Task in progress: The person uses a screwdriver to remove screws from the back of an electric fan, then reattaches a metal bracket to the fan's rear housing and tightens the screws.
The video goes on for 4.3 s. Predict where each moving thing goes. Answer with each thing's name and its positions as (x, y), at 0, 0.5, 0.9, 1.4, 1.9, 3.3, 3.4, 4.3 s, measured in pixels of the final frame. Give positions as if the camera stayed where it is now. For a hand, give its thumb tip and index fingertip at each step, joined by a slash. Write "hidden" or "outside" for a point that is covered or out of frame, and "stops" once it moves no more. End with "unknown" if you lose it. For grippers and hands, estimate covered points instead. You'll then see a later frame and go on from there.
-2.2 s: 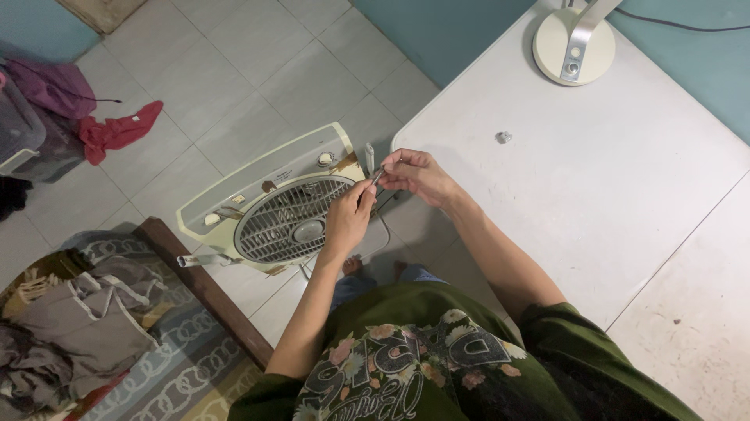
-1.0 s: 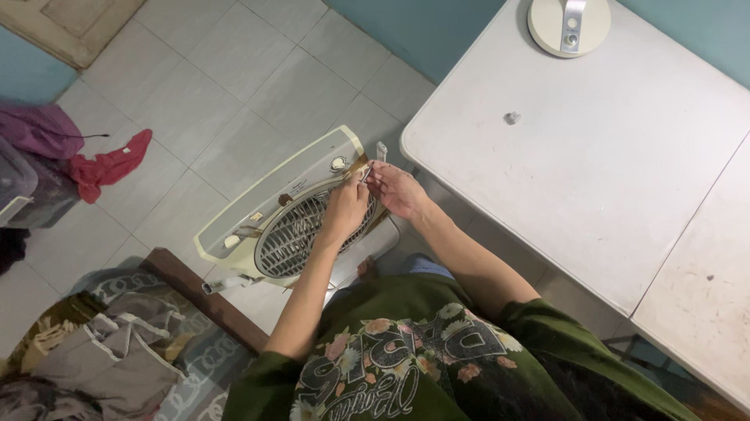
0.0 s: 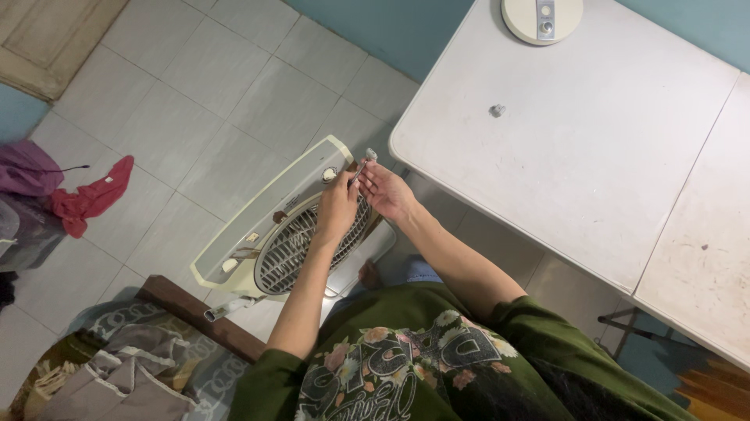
black-handled screwdriver: (354, 178) (355, 176) (354, 176) (354, 182) (352, 190) (356, 191) (351, 194) (307, 190)
left hand: (358, 181)/(354, 174) (358, 180)/(355, 173) (356, 178)/(353, 169) (348, 190)/(342, 191) (352, 202)/(341, 193) (345, 197)/(338, 195) (339, 200)/(339, 199) (298, 206)/(287, 194)
right hand: (368, 159)/(361, 159) (366, 157)/(360, 158) (357, 161)/(356, 163) (360, 164)/(356, 162) (351, 174)/(357, 181) (352, 186)/(352, 180) (347, 190)/(346, 184) (300, 177)/(303, 182)

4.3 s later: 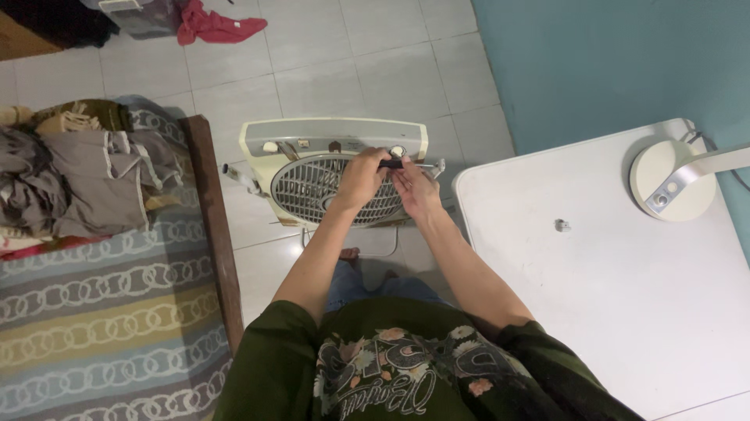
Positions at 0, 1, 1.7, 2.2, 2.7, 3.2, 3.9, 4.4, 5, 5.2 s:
black-handled screwdriver: (402, 165) (391, 170) (396, 171) (386, 176) (384, 176) (393, 174) stops
left hand: (388, 170)/(389, 157) (375, 170)/(373, 161) (375, 178)/(378, 169) (369, 187)/(374, 172) (363, 182)/(366, 169) (367, 178)/(368, 170) (380, 174)/(376, 165) (385, 176)/(381, 162) (381, 177)/(377, 159) (384, 171)/(378, 167)
right hand: (405, 154)/(403, 158) (390, 161)/(388, 154) (402, 164)/(402, 162) (385, 169)/(384, 166) (385, 170)/(389, 166) (400, 186)/(410, 186) (418, 177)/(421, 158) (411, 174)/(409, 168) stops

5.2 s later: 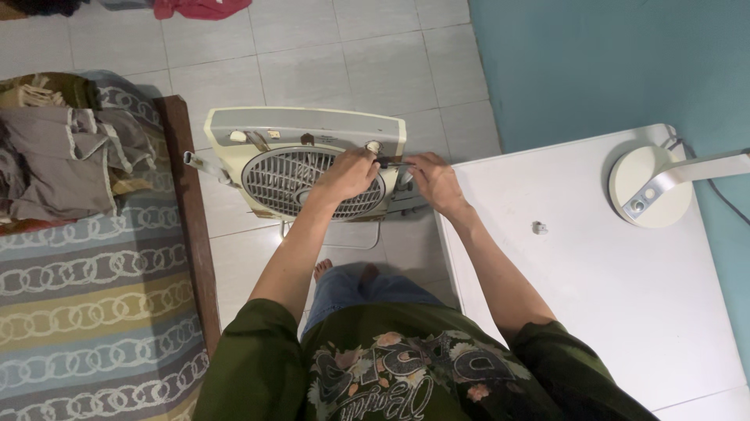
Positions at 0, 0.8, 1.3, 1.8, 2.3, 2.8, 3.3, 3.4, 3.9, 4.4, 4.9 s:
left hand: (377, 164)/(371, 160) (375, 167)/(366, 159) (373, 161)/(370, 150) (377, 163)/(373, 152) (378, 163)/(378, 147) (370, 165)/(369, 148) (375, 159)/(373, 151) (373, 156)/(376, 145) (378, 167)/(376, 154) (374, 165)/(368, 156) (375, 166)/(368, 151)

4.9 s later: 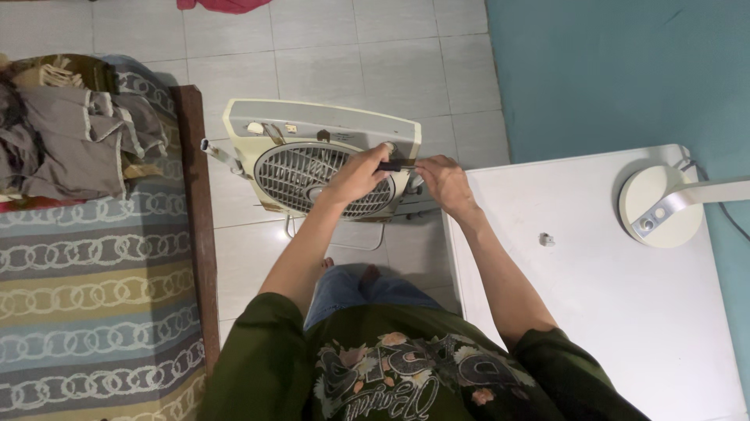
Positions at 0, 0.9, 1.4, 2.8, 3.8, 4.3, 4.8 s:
black-handled screwdriver: (396, 167) (392, 166) (387, 164) (386, 162) (384, 165) (385, 160) (385, 157)
left hand: (390, 174)/(385, 158) (383, 172)/(375, 165) (380, 171)/(374, 162) (380, 169)/(379, 156) (375, 170)/(376, 154) (380, 165)/(378, 156) (370, 160)/(380, 149)
right hand: (419, 171)/(417, 163) (414, 169)/(415, 161) (410, 168)/(409, 161) (411, 169)/(413, 151) (410, 172)/(412, 150) (410, 168)/(411, 148) (403, 169)/(406, 149)

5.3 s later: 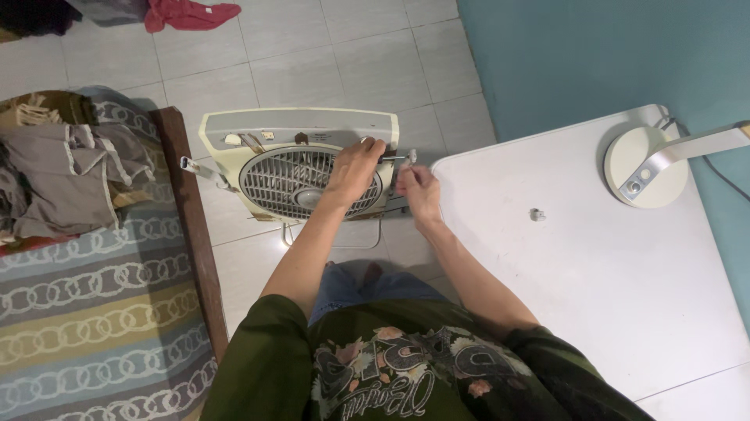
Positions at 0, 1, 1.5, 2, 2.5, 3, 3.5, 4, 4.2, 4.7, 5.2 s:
black-handled screwdriver: (384, 158) (402, 157) (407, 156) (409, 151) (412, 156) (411, 162) (395, 163) (398, 156) (400, 153) (420, 138) (428, 140)
cream and gray electric box fan: (302, 170) (302, 170) (302, 170) (302, 170) (302, 170) (302, 170) (323, 148) (329, 153) (332, 150) (353, 149) (349, 158)
left hand: (371, 160)/(378, 148) (389, 168)/(398, 149) (367, 143)/(361, 131) (386, 163)/(397, 146) (395, 164)/(396, 154) (389, 167)/(392, 160) (344, 138)/(318, 97) (346, 142)/(316, 114) (349, 140)/(318, 115) (368, 139)/(334, 113) (415, 132)/(438, 108)
right hand: (404, 165)/(400, 171) (396, 150)/(390, 145) (413, 143)/(408, 144) (411, 143)/(406, 141) (415, 148)/(415, 141) (396, 146)/(394, 153) (386, 153)/(383, 155) (391, 144)/(387, 149) (395, 138)/(392, 144) (415, 123)/(410, 127) (427, 127)/(428, 131)

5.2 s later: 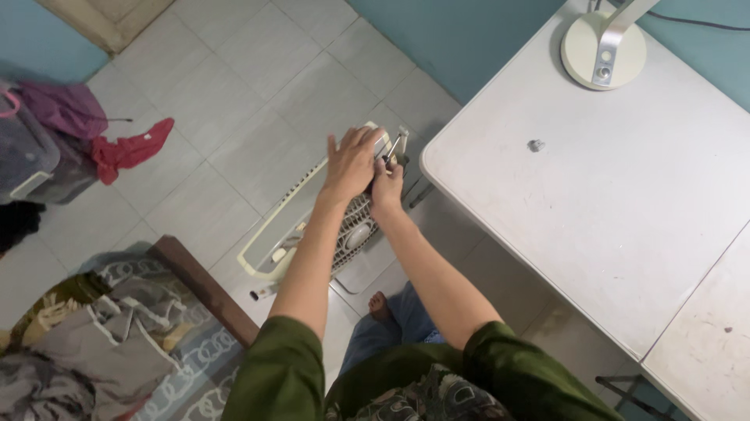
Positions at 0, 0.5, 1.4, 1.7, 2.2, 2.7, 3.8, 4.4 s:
black-handled screwdriver: (387, 158) (392, 160) (397, 158) (398, 156) (399, 151) (392, 148) (356, 181) (343, 189)
left hand: (371, 158)/(379, 127) (389, 138)/(407, 126) (402, 128)/(414, 123) (402, 129)/(414, 124) (398, 140)/(413, 119) (386, 146)/(388, 134) (354, 188)/(348, 194) (343, 204)/(333, 196)
right hand: (380, 149)/(382, 150) (387, 153)/(388, 160) (407, 152)/(385, 169) (410, 151)/(395, 165) (404, 142)/(389, 149) (393, 137)/(387, 134) (367, 147)/(363, 142) (356, 158)/(352, 151)

